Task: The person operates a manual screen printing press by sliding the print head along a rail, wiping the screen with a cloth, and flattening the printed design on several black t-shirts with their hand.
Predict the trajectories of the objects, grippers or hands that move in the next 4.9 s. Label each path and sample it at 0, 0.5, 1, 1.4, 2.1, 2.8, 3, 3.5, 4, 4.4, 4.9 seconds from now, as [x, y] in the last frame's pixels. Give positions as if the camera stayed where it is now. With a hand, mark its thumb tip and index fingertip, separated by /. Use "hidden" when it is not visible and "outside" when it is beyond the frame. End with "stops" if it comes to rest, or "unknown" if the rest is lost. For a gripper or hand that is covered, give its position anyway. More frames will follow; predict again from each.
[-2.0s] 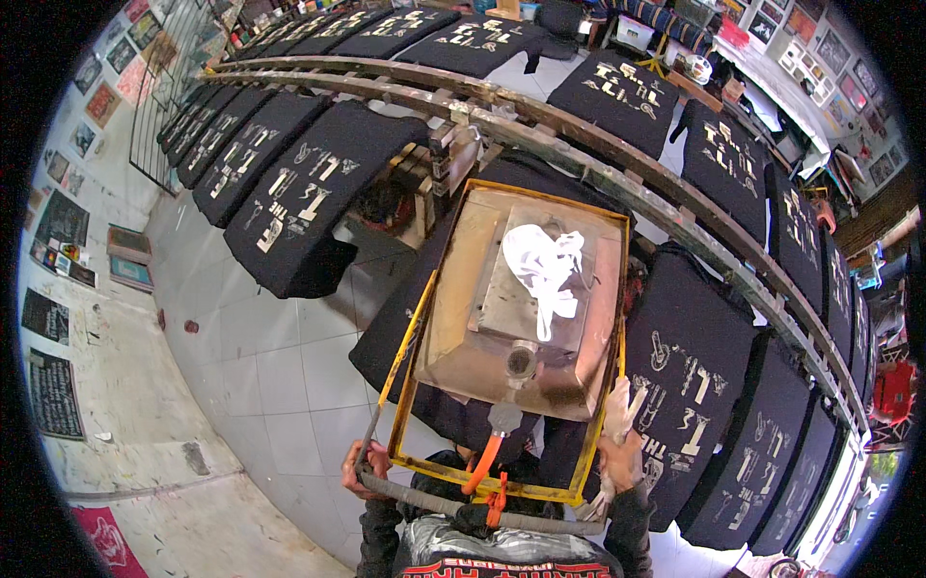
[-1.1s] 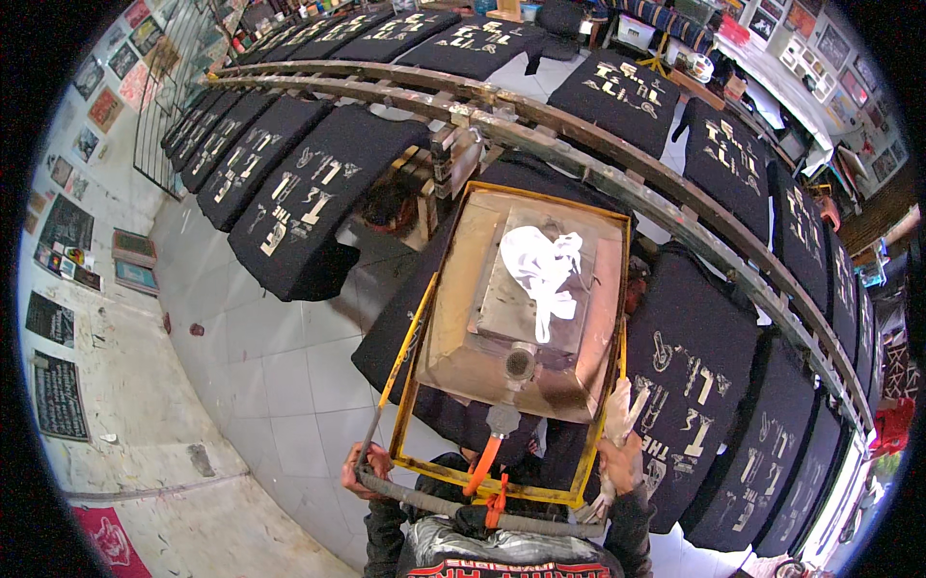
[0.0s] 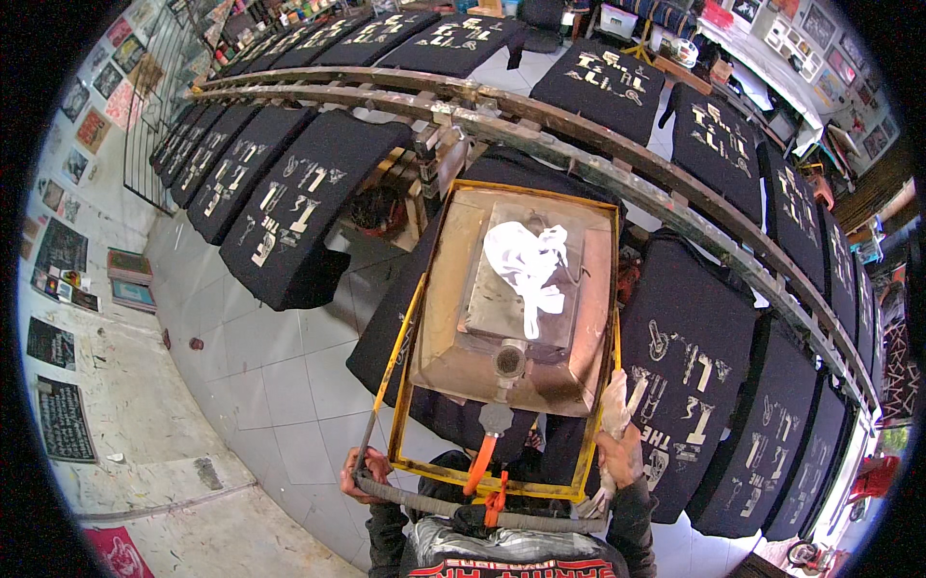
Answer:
yellow-framed metal heater unit with orange hose: [509, 318] [510, 316] [510, 317] [511, 319] [474, 340] [432, 343] [432, 344] [435, 340] [429, 343] [439, 353] [443, 326]
left hand: [345, 469]/[370, 452] [341, 469]/[370, 455] [342, 473]/[371, 455] [345, 463]/[369, 450] [297, 411]/[332, 410] [270, 376]/[304, 375] [268, 376]/[303, 378] [265, 378]/[301, 379] [268, 388]/[298, 382] [286, 421]/[313, 417] [283, 437]/[323, 432]

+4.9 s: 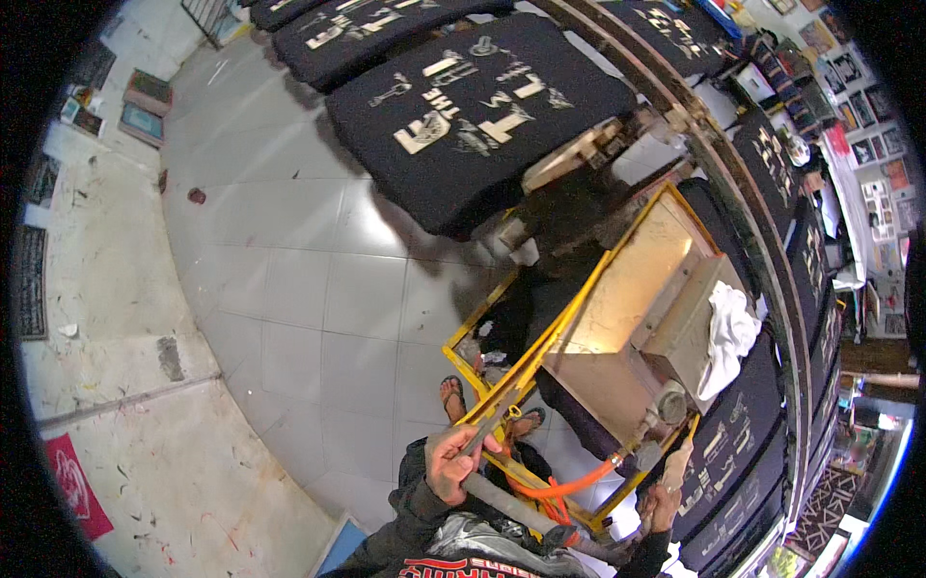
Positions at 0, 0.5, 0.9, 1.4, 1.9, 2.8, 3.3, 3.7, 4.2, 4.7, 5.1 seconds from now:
yellow-framed metal heater unit with orange hose: [644, 347] [647, 327] [654, 316] [660, 325] [669, 337] [673, 338] [676, 345] [681, 366] [704, 396] [709, 395] [701, 379]
left hand: [468, 461]/[492, 440] [517, 482]/[530, 460] [556, 504]/[561, 471] [539, 505]/[549, 469] [531, 499]/[542, 459] [532, 495]/[543, 459] [527, 490]/[540, 458] [517, 484]/[531, 459] [563, 469]/[576, 450] [584, 462]/[589, 444] [562, 453]/[581, 435]
right hand: [658, 483]/[658, 487] [695, 450]/[693, 455] [707, 433]/[708, 435] [706, 424]/[708, 424] [705, 420]/[708, 421] [703, 420]/[703, 420] [702, 418]/[704, 419] [697, 437]/[698, 436] [695, 467]/[695, 469] [691, 476]/[691, 478] [688, 478]/[690, 480]

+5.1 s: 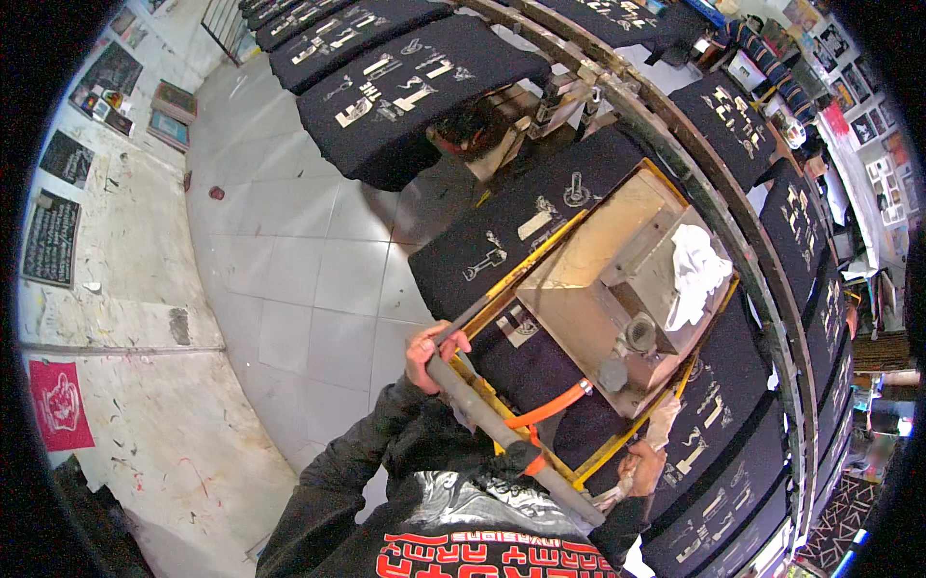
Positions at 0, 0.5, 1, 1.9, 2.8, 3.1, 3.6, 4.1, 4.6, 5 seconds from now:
yellow-framed metal heater unit with orange hose: [618, 303] [620, 301] [616, 316] [619, 317] [610, 324] [611, 344] [563, 352] [531, 330] [529, 311] [533, 310]
left hand: [421, 340]/[460, 341] [431, 303]/[465, 336] [533, 246]/[552, 220] [523, 260]/[540, 231] [454, 337]/[470, 333] [446, 361]/[455, 362] [401, 445]/[412, 437] [376, 486]/[388, 470] [365, 481]/[376, 459] [365, 482]/[378, 455]
right hand: [638, 445]/[641, 448] [644, 455]/[643, 463] [647, 466]/[641, 469] [651, 462]/[639, 466] [647, 427]/[645, 439] [645, 426]/[645, 438] [630, 428]/[629, 438] [613, 436]/[613, 432] [678, 348]/[663, 363] [640, 278]/[649, 250]

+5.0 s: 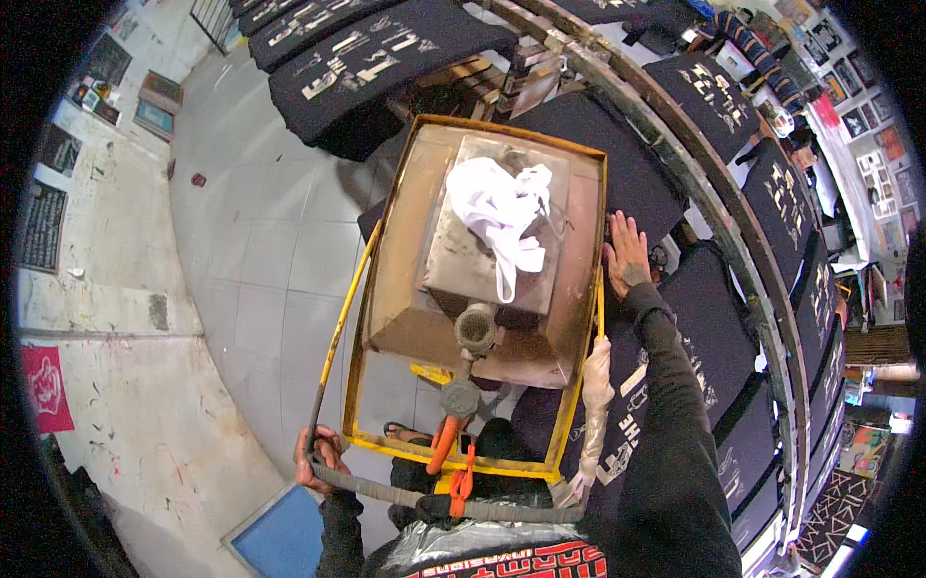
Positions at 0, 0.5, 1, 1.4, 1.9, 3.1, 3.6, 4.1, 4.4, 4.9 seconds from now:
yellow-framed metal heater unit with orange hose: [482, 275] [469, 287] [466, 303] [469, 306] [458, 327] [453, 316] [456, 313] [438, 286] [410, 268] [360, 235]
left hand: [302, 454]/[321, 429] [303, 454]/[325, 421] [306, 451]/[325, 414] [327, 450]/[346, 425] [370, 519]/[373, 499] [370, 528]/[387, 504] [363, 523]/[391, 508] [307, 472]/[344, 461] [263, 419]/[301, 408] [201, 312]/[239, 319]
right hand: [606, 247]/[615, 217] [602, 245]/[610, 216] [638, 314]/[628, 301] [598, 403]/[607, 391] [598, 425]/[618, 393] [590, 423]/[615, 384] [598, 413]/[627, 380] [580, 403]/[590, 381] [540, 400]/[564, 375] [442, 400]/[471, 382]

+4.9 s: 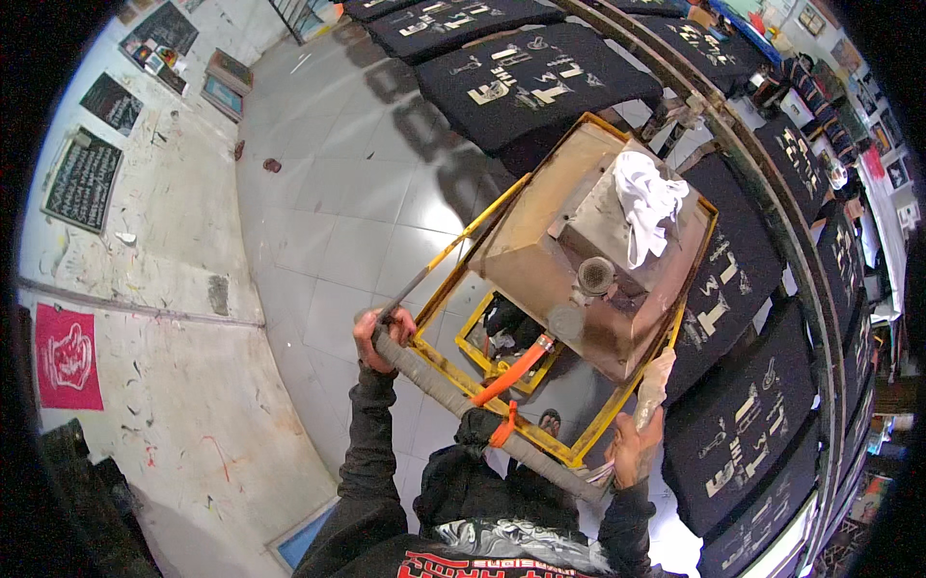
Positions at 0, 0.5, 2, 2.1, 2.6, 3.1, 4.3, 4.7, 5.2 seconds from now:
yellow-framed metal heater unit with orange hose: [583, 260] [534, 235] [511, 142] [514, 141] [506, 146] [491, 143] [502, 102] [510, 80] [528, 72]
left hand: [368, 314]/[409, 326] [335, 328]/[371, 327] [343, 215]/[373, 210] [343, 216]/[374, 212] [333, 231]/[351, 237] [310, 254]/[336, 247] [312, 143]/[342, 145] [342, 106]/[366, 116] [363, 84]/[388, 98]
right hand: [622, 419]/[639, 402] [614, 397]/[630, 377] [611, 249]/[617, 240] [610, 248]/[616, 239] [600, 256]/[609, 244] [579, 256]/[587, 242] [529, 213]/[544, 210] [539, 179]/[553, 175] [550, 167]/[566, 175]

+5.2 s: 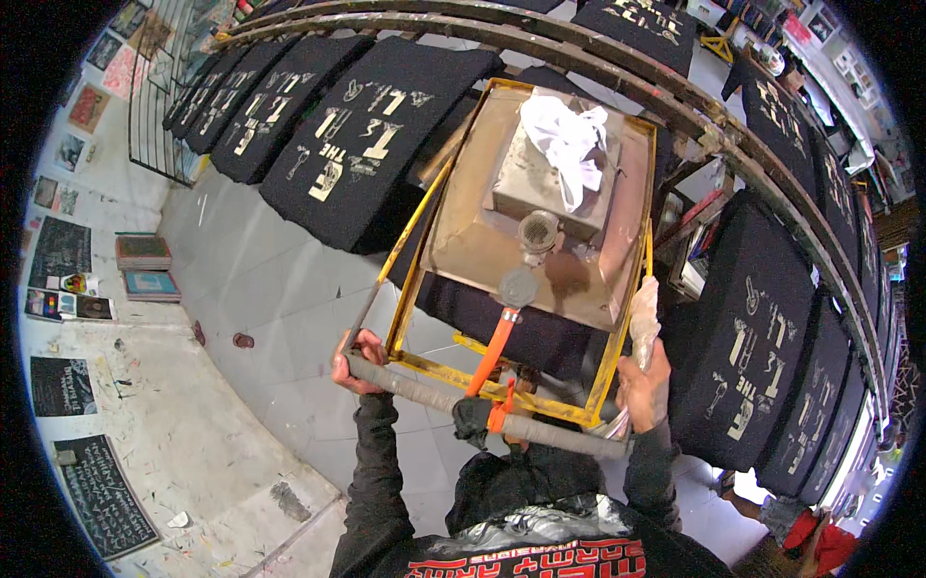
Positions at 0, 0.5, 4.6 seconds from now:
yellow-framed metal heater unit with orange hose: [538, 224] [540, 196] hidden
left hand: [335, 355]/[372, 341] [326, 319]/[361, 307] unknown
right hand: [623, 361]/[631, 344] [616, 341]/[623, 321] [697, 447]/[722, 432]

